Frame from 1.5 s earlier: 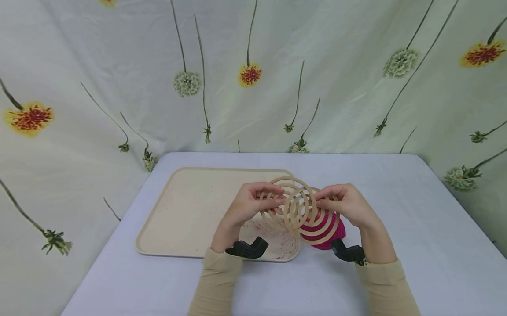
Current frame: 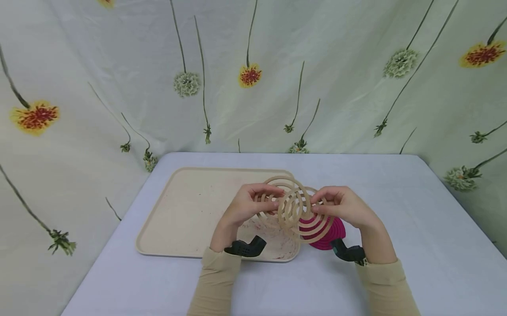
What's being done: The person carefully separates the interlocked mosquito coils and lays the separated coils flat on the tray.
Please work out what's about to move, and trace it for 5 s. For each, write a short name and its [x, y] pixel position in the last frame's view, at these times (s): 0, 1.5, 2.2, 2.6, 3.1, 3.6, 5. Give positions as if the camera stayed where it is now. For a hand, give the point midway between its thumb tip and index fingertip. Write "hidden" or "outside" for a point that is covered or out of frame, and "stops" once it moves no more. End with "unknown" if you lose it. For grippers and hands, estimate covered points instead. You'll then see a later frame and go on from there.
tan mosquito coil: [281, 203] [284, 188] [281, 216] [283, 201] [283, 199] stops
tan mosquito coil: [307, 215] [306, 193] [310, 218] [307, 203] [306, 200] [307, 200] [312, 200]
left hand: [270, 197] [266, 181] [268, 205] [268, 192] [267, 195] stops
right hand: [302, 205] [303, 181] [302, 211] [301, 194] [301, 191] [301, 190] [307, 188]

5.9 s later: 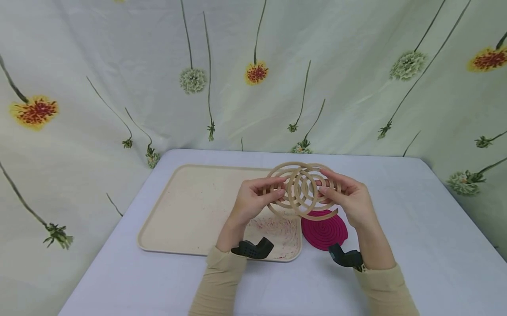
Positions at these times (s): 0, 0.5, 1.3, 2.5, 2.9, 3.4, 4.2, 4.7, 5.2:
tan mosquito coil: [291, 190] [293, 188] [288, 227] [288, 227] [290, 221] [292, 198] [282, 216] [285, 208] [284, 182]
tan mosquito coil: [313, 191] [312, 188] [320, 232] [320, 231] [320, 225] [316, 201] [320, 206] [321, 194] [320, 171]
left hand: [273, 187] [275, 182] [273, 219] [272, 221] [275, 214] [275, 192] [269, 214] [271, 205] [267, 182]
right hand: [310, 180] [309, 177] [311, 224] [312, 224] [313, 218] [314, 195] [315, 202] [318, 193] [316, 174]

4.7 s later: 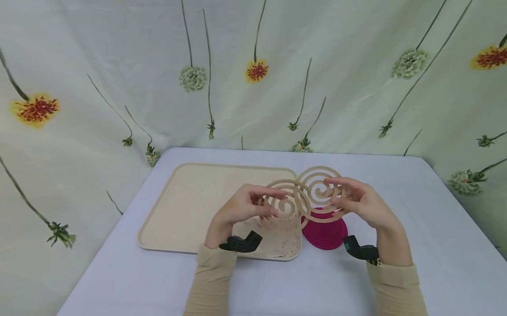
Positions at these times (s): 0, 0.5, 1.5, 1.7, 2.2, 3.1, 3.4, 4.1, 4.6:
tan mosquito coil: [284, 207] [283, 180] [280, 200] [283, 194] [285, 172] [282, 173] [284, 177] [284, 192] [289, 189]
tan mosquito coil: [321, 193] [319, 170] [318, 197] [313, 193] [318, 169] [315, 181] [317, 185] [317, 181] [321, 181]
left hand: [271, 204] [267, 181] [267, 195] [268, 191] [270, 174] [268, 174] [267, 179] [268, 182] [273, 181]
right hand: [318, 192] [316, 173] [311, 195] [309, 193] [311, 174] [313, 173] [313, 183] [313, 181] [316, 188]

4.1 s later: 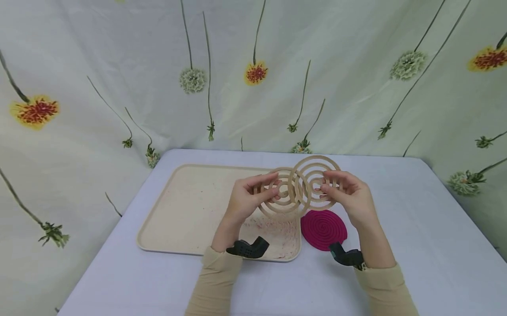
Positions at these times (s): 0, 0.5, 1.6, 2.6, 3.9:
tan mosquito coil: [283, 194] [288, 191] [287, 211] [291, 206] [284, 186]
tan mosquito coil: [316, 183] [320, 183] [320, 211] [320, 198] [320, 178]
left hand: [267, 184] [272, 183] [273, 199] [272, 196] [265, 183]
right hand: [312, 183] [315, 189] [314, 194] [318, 198] [315, 183]

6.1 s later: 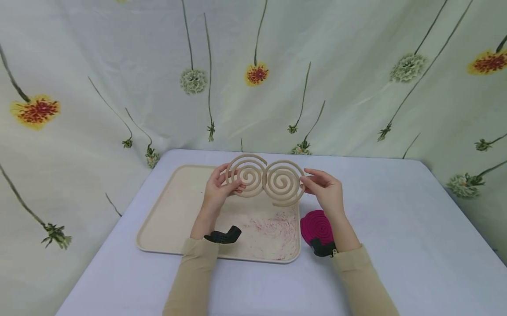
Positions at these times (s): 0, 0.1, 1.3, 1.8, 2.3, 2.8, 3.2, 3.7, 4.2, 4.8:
tan mosquito coil: [247, 176] [245, 178] [235, 187] stops
tan mosquito coil: [284, 183] [278, 184] [276, 188] [274, 193] stops
pink interlocked mosquito coils: [318, 229] [318, 229] [318, 229] [318, 229] [318, 229] [318, 229] [322, 230] [323, 230] [321, 202] [287, 187]
left hand: [226, 172] [225, 173] [217, 184] [219, 174] [267, 182] [292, 203] [296, 211] [295, 210] [287, 199] [255, 179]
right hand: [294, 174] [288, 175] [283, 182] [291, 181] [315, 194] [324, 204] [322, 209] [324, 210] [327, 189] [297, 178]

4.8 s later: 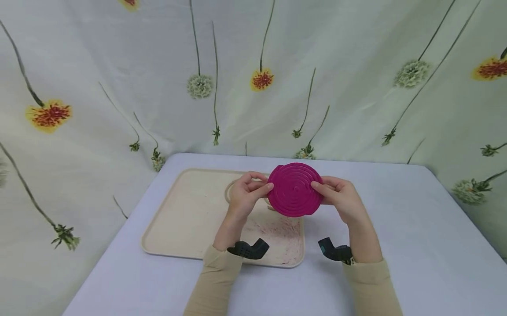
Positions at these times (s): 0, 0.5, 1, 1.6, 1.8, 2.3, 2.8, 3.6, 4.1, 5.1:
pink interlocked mosquito coils: [295, 190] [293, 184] [296, 190] [300, 196] [299, 198] [301, 204] [298, 206] stops
left hand: [260, 182] [278, 181] [282, 185] [284, 190] [284, 192] [286, 200] [286, 201] [284, 193] stops
right hand: [301, 181] [293, 178] [288, 188] [289, 194] [289, 195] [288, 203] [287, 205] [286, 202] stops

